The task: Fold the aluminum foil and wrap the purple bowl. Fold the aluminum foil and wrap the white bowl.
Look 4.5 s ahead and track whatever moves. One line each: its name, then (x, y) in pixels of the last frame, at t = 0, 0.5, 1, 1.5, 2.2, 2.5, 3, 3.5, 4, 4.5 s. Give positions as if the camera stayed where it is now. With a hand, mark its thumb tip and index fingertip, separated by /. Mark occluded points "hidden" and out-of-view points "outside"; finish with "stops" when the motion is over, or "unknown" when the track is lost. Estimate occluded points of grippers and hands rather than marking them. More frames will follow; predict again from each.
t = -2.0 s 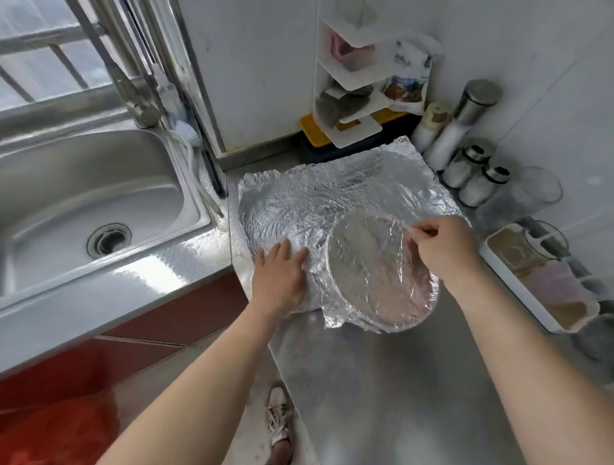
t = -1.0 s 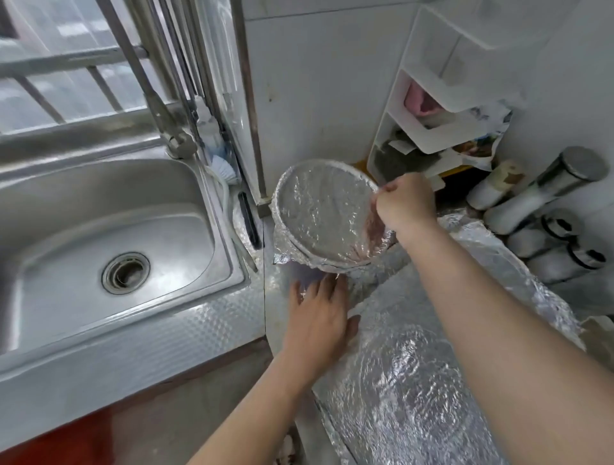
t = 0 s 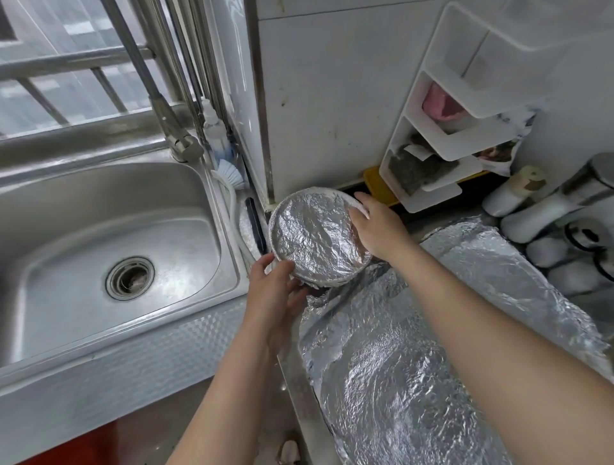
aluminum foil sheet: (427, 355) (442, 358) (452, 400) (449, 407) outside outside outside outside outside outside
left hand: (295, 265)/(285, 253) (343, 350)/(300, 294) (328, 362)/(324, 358) (315, 407)/(271, 366) (470, 463)/(459, 416) (415, 404)/(403, 363) (397, 410)/(378, 371) outside/(414, 445) outside outside
right hand: (351, 206)/(353, 194) (495, 326)/(515, 309) (532, 426)/(588, 416) (524, 452)/(531, 444) outside outside outside outside outside outside

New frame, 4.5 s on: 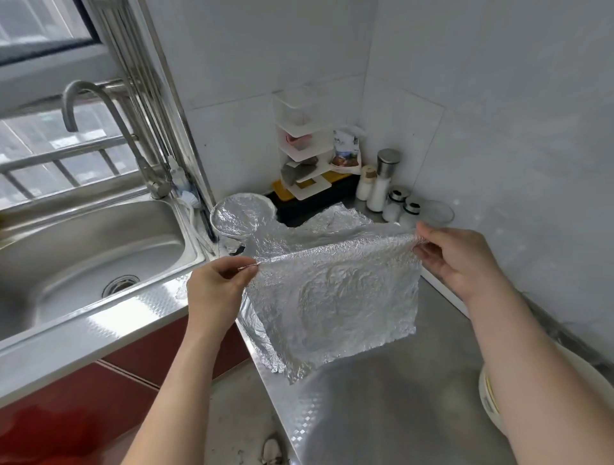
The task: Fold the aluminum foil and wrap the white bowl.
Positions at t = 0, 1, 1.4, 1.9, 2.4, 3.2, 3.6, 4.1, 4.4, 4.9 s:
aluminum foil sheet: (336, 292) (332, 300) (330, 320) (338, 315) (331, 317) (329, 326) (331, 325) (332, 328) (333, 331) (335, 336)
left hand: (258, 266)/(256, 262) (319, 370)/(337, 373) (318, 404)/(332, 399) (308, 359)/(310, 357) (324, 353)/(335, 326) (328, 366)/(319, 345) (327, 362)/(319, 335) (323, 362)/(305, 329) (308, 367)/(276, 328) (290, 381)/(257, 339)
right hand: (416, 224)/(420, 230) (369, 313)/(390, 316) (366, 333)/(387, 333) (362, 344)/(368, 346) (379, 339)/(397, 347) (389, 331)/(407, 349) (324, 400)/(326, 365) (380, 368)/(388, 340) (384, 369)/(396, 355) (391, 371)/(399, 345)

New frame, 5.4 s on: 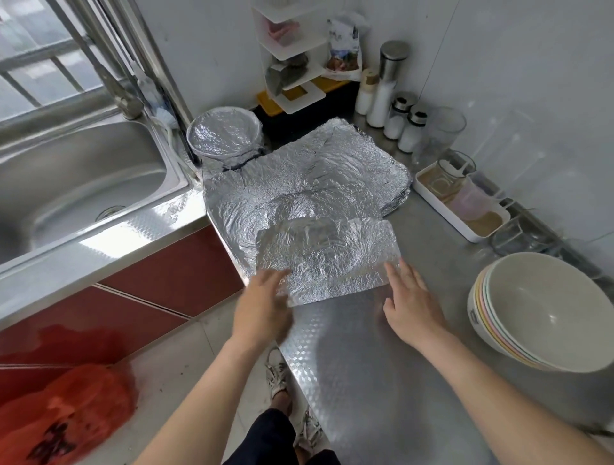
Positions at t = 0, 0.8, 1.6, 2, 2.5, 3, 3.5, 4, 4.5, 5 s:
aluminum foil sheet: (328, 259) (330, 251) (332, 252) (329, 244) (312, 113) (347, 230) (351, 245) (338, 240) (348, 246) (348, 246)
white bowl: (551, 311) (551, 311) (551, 311) (551, 311) (551, 311) (551, 311) (551, 311) (551, 311) (548, 309) (554, 238)
left hand: (286, 293)/(287, 263) (318, 300)/(322, 283) (320, 302)/(321, 287) (329, 292)/(332, 268) (272, 171)/(280, 189) (283, 260)/(284, 266) (270, 270)/(266, 270) (279, 290)/(279, 275) (457, 304)/(464, 312) (507, 246)/(505, 263)
right hand: (388, 296)/(388, 260) (390, 275)/(394, 268) (404, 277)/(409, 279) (399, 246)/(411, 237) (373, 219)/(365, 223) (379, 289)/(396, 267) (404, 288)/(406, 271) (459, 264)/(467, 234) (491, 289)/(490, 290) (500, 284)/(489, 274)

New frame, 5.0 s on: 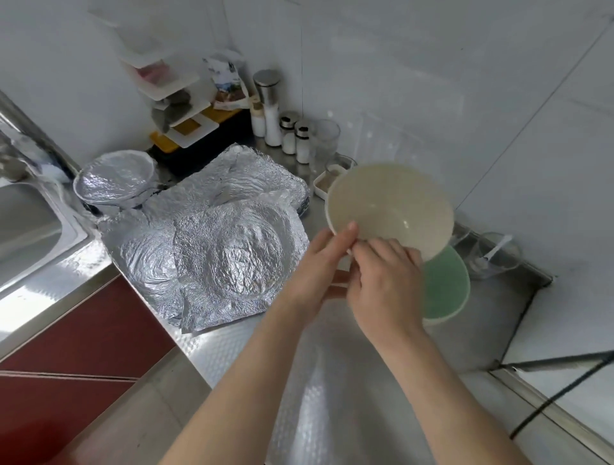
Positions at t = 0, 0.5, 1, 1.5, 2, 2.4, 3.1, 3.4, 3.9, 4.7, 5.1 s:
aluminum foil sheet: (240, 259) (285, 262) (246, 200) (231, 101) (240, 228) (251, 266) (237, 256) (242, 262) stops
white bowl: (390, 211) (214, 240) (210, 264) (255, 270) (257, 301) (257, 301) hidden hidden hidden hidden hidden
left hand: (354, 226)/(361, 240) (208, 287)/(212, 269) (196, 299)/(202, 291) (235, 290)/(241, 291) (178, 262)/(146, 244) (210, 295)/(184, 290) (181, 296)/(155, 282) (176, 306)/(151, 279) (257, 313)/(258, 287) (264, 302)/(265, 272) (257, 304)/(261, 275)
right hand: (358, 260)/(349, 253) (308, 280)/(333, 262) (297, 202)/(301, 217) (316, 122)/(312, 136) (322, 246)/(320, 247) (310, 271)/(319, 275) (300, 259)/(309, 252) (310, 271)/(319, 256) (314, 279)/(320, 259) (300, 249)/(310, 243) (310, 259)/(317, 250)

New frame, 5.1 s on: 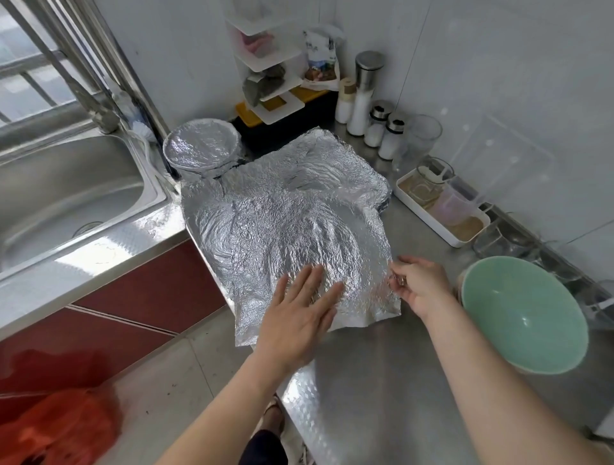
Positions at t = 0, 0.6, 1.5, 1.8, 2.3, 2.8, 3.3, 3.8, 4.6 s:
aluminum foil sheet: (312, 257) (314, 260) (317, 282) (322, 276) (313, 283) (310, 284) (305, 285) (312, 295) (315, 291)
left hand: (334, 306)/(340, 276) (314, 308)/(314, 302) (340, 343)/(337, 329) (337, 330)/(327, 295) (316, 331)/(310, 290) (322, 345)/(322, 334) (335, 343)/(332, 340) (341, 353)/(338, 344) (340, 346)/(335, 336)
right hand: (389, 268)/(395, 259) (335, 310)/(338, 308) (348, 335)/(341, 325) (337, 296)/(341, 259) (343, 295)/(360, 255) (331, 351)/(334, 352) (354, 333)/(345, 338) (362, 354)/(351, 345) (364, 340)/(358, 331)

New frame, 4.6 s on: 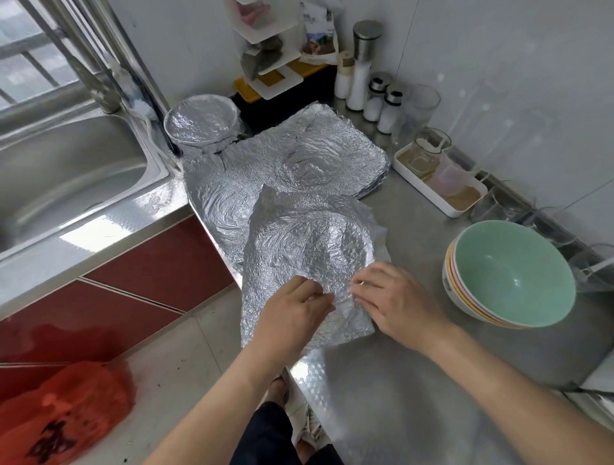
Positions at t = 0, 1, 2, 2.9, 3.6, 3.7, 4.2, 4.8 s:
aluminum foil sheet: (312, 254) (303, 263) (310, 268) (305, 270) (301, 262) (302, 262) (307, 264) (314, 263)
left hand: (335, 304)/(331, 296) (348, 313)/(342, 301) (242, 272)/(228, 265) (213, 270)/(195, 255) (332, 312)/(335, 295) (336, 312)/(336, 295) (336, 309)/(330, 308) (337, 308)/(334, 309)
right hand: (359, 300)/(354, 292) (353, 307)/(348, 302) (378, 281)/(402, 272) (360, 281)/(366, 274) (359, 269)/(364, 265) (358, 267)/(364, 264) (354, 284)/(370, 307) (357, 272)/(372, 295)

